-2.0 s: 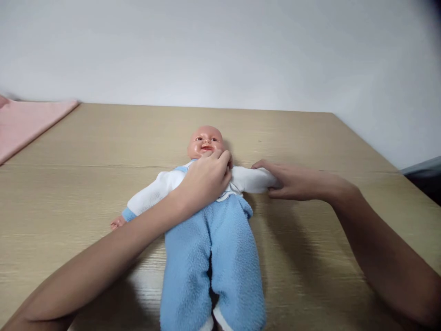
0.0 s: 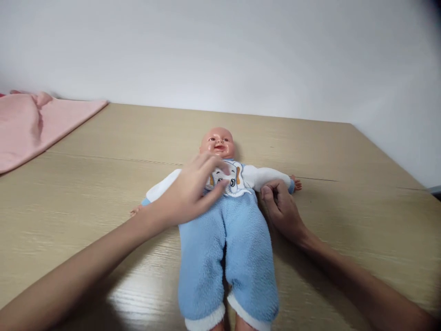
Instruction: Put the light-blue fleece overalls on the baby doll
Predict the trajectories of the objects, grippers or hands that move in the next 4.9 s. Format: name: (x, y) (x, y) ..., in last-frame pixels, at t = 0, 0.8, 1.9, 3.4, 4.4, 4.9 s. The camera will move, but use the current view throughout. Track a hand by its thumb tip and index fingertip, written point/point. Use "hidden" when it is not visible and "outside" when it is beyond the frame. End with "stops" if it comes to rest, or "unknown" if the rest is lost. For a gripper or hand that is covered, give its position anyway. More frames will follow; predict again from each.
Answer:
baby doll in white top: (224, 191) (219, 193) (215, 182) (201, 170) (180, 168) (173, 172)
light-blue fleece overalls: (225, 232) (225, 232) (218, 236) (182, 238) (160, 233) (154, 233)
left hand: (229, 181)/(230, 177) (268, 189)/(275, 175) (218, 142)/(213, 126) (189, 131)/(173, 113) (152, 142)/(158, 129) (168, 152)/(176, 157)
right hand: (266, 188)/(266, 194) (278, 190)/(279, 195) (275, 199)/(279, 203) (271, 197)/(278, 208) (203, 193)/(209, 169) (174, 189)/(182, 176)

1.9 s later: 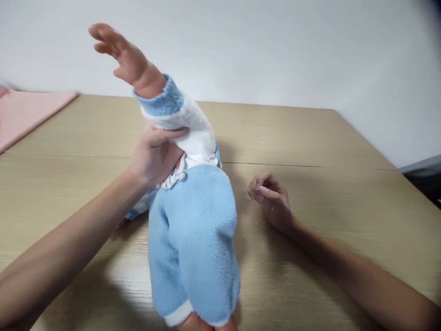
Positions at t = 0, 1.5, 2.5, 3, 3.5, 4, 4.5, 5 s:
baby doll in white top: (193, 175) (177, 163) (157, 162) (149, 166) (151, 166) (149, 167) (155, 166) (167, 165)
light-blue fleece overalls: (194, 230) (159, 234) (139, 231) (129, 232) (129, 234) (130, 234) (137, 234) (163, 227)
left hand: (190, 131)/(180, 112) (156, 120)/(133, 98) (118, 134)/(124, 120) (136, 145)/(150, 150) (135, 154)/(142, 153) (110, 175)/(127, 158) (126, 182)/(134, 180) (147, 188)/(160, 182)
right hand: (256, 188)/(260, 192) (252, 186)/(260, 196) (173, 187)/(180, 161) (143, 184)/(153, 170) (151, 171)/(157, 165) (152, 175)/(158, 165) (156, 185)/(165, 176) (168, 164)/(174, 155)

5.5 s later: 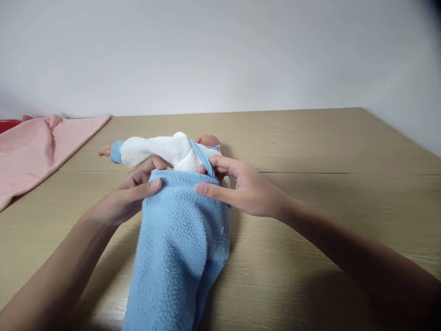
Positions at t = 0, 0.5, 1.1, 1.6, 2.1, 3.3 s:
baby doll in white top: (189, 175) (192, 177) (199, 182) (197, 182) (197, 183) (202, 179)
light-blue fleece overalls: (183, 237) (181, 233) (184, 235) (186, 237) (189, 237) (196, 234)
left hand: (161, 180)/(159, 183) (158, 182)/(163, 188) (166, 185)/(165, 191) (169, 187)/(169, 191) (170, 188)/(170, 193) (176, 186)/(174, 190)
right hand: (193, 191)/(198, 180) (226, 213)/(226, 198) (227, 217)/(239, 219) (230, 218)/(236, 206) (229, 217)/(230, 215) (237, 187)/(243, 179)

